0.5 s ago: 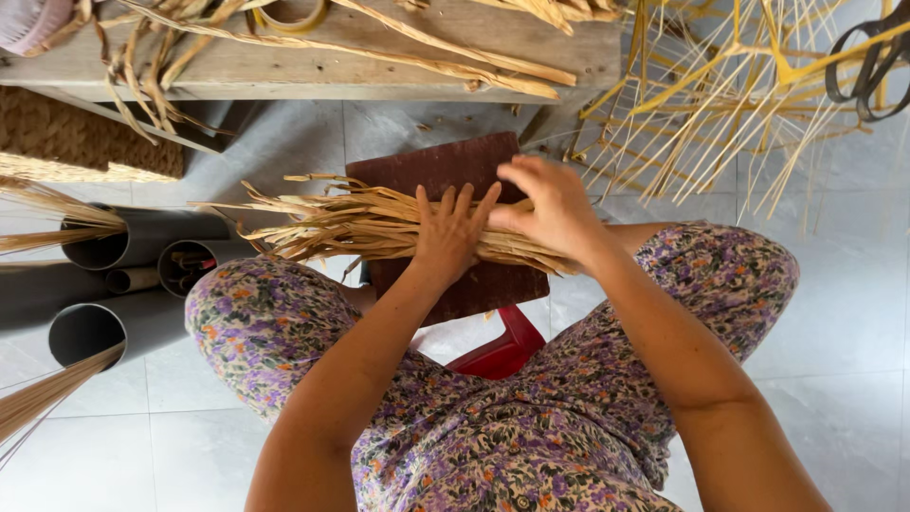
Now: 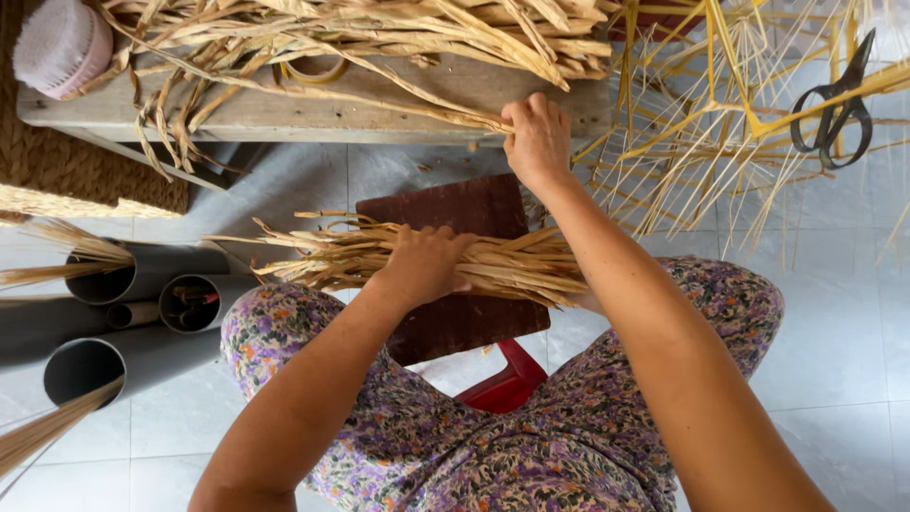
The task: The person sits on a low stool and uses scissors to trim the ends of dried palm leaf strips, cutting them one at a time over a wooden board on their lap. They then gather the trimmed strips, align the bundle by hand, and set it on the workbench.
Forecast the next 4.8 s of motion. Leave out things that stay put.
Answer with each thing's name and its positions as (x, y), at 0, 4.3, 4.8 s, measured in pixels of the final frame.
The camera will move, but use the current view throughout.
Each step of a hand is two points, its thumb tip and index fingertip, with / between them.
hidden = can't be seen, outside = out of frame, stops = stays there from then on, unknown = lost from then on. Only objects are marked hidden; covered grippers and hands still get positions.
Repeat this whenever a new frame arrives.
left hand: (467, 289)/(474, 235) (420, 84)/(424, 70) (419, 86)/(422, 71)

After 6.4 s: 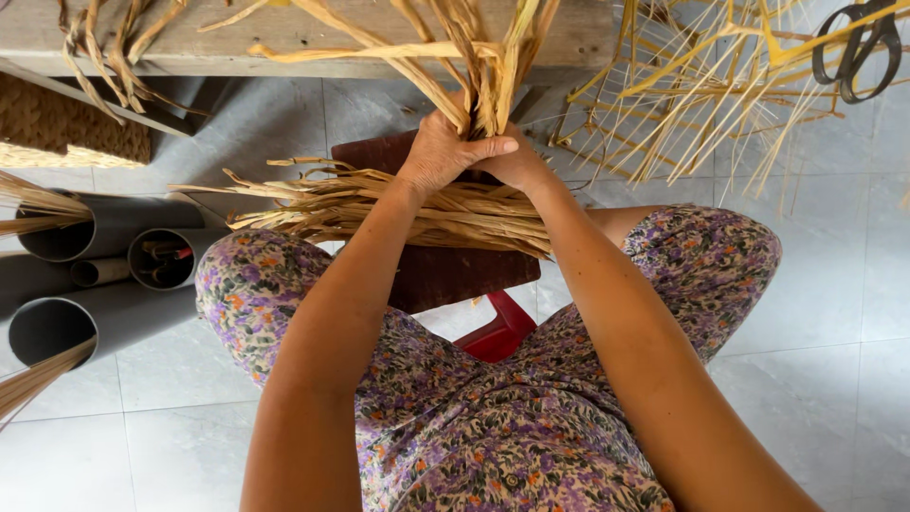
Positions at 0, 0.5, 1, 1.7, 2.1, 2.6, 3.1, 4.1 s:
large bundle of dried leaf strips: (412, 210) (412, 210) (412, 210) (407, 208) (395, 203) (396, 207) stops
handful of dried leaf strips: (481, 64) (409, 57) (338, 131) hidden hidden hidden hidden hidden
left hand: (515, 143)/(498, 103) (450, 52)/(458, 36) (166, 83)/(194, 74) (485, 264)/(441, 196) (471, 210)/(489, 172) (471, 208)/(485, 176) (451, 257)/(479, 180) (515, 233)/(529, 197)
right hand: (455, 156)/(457, 121) (442, 152)/(442, 116) (516, 192)/(499, 149) (515, 249)/(511, 184) (502, 265)/(499, 180) (508, 240)/(497, 179) (509, 246)/(498, 181) unknown

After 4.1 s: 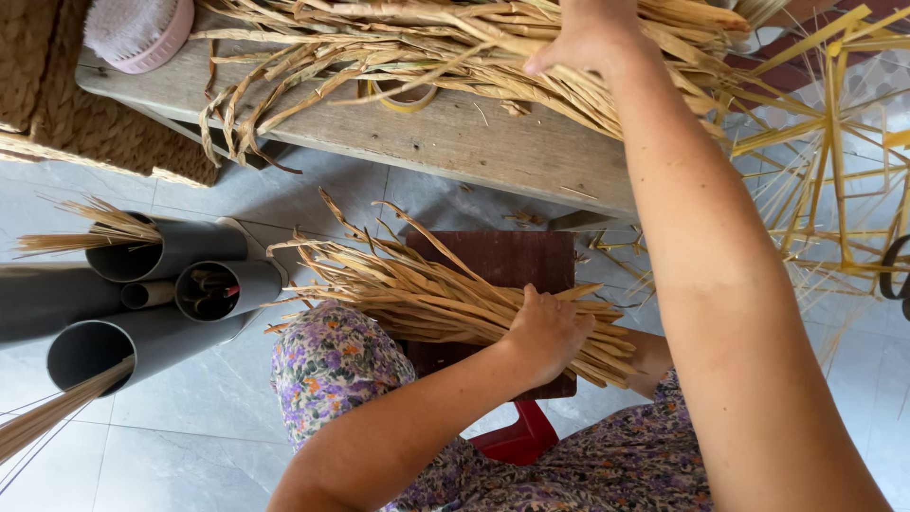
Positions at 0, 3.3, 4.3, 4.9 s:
large bundle of dried leaf strips: (448, 303) (480, 326) stops
handful of dried leaf strips: hidden (617, 190) (594, 184) (515, 191)
left hand: (562, 349)/(581, 316) (619, 274)/(596, 151) (568, 268)/(558, 227) (582, 226)/(583, 202)

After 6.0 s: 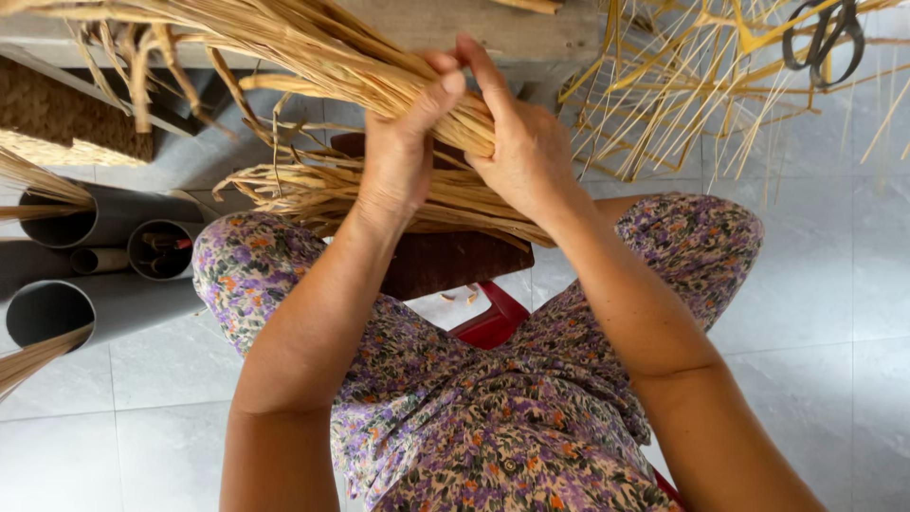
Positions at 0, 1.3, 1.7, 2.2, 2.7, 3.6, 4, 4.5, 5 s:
large bundle of dried leaf strips: (398, 199) (379, 203) (387, 214) (387, 212) (384, 220) (383, 220) (384, 217) (390, 222) (379, 219)
left hand: (452, 79)/(443, 57) (450, 248)/(436, 157) (478, 239)/(488, 168) (480, 241)/(482, 170) (482, 248)/(481, 174) (470, 215)/(479, 175) (471, 230)/(475, 174) (415, 271)/(418, 182) (411, 249)/(411, 182)
right hand: (465, 140)/(475, 39) (517, 247)/(516, 189) (554, 213)/(566, 179) (587, 209)/(571, 201) (502, 268)/(507, 265) (568, 176)/(562, 174) (494, 258)/(487, 174) (498, 266)/(483, 181) (495, 237)/(481, 179)

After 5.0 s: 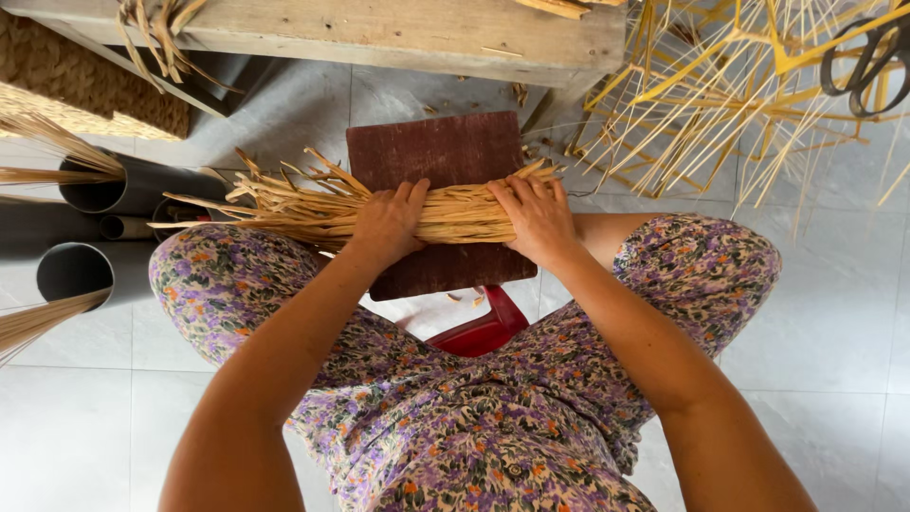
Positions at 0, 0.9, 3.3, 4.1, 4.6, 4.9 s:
small handful of dried leaf strips: hidden hidden outside (478, 20) (448, 47) (459, 57)
left hand: (418, 246)/(423, 180) (409, 261)/(409, 186) outside (493, 87)/outside (500, 78)/(490, 37) (511, 69)/(506, 59)
right hand: (504, 243)/(493, 182) (503, 237)/(493, 182) (489, 213)/(515, 134) (448, 86)/(460, 62) (439, 145)/(454, 112) (435, 139)/(449, 123)

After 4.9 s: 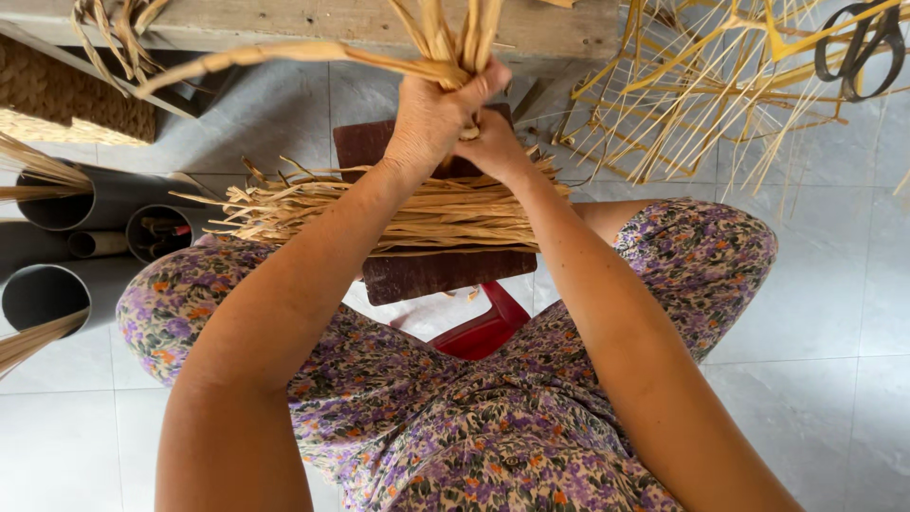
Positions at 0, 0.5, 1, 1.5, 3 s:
small handful of dried leaf strips: (452, 50) (349, 150) hidden hidden hidden
left hand: (510, 63)/(503, 52) (314, 127)/(338, 130) (482, 286)/(464, 190) (480, 258)/(479, 172) (468, 242)/(478, 194)
right hand: (428, 135)/(441, 118) (512, 172)/(516, 141) (491, 225)/(492, 181) (606, 196)/(592, 185) (498, 253)/(480, 175)

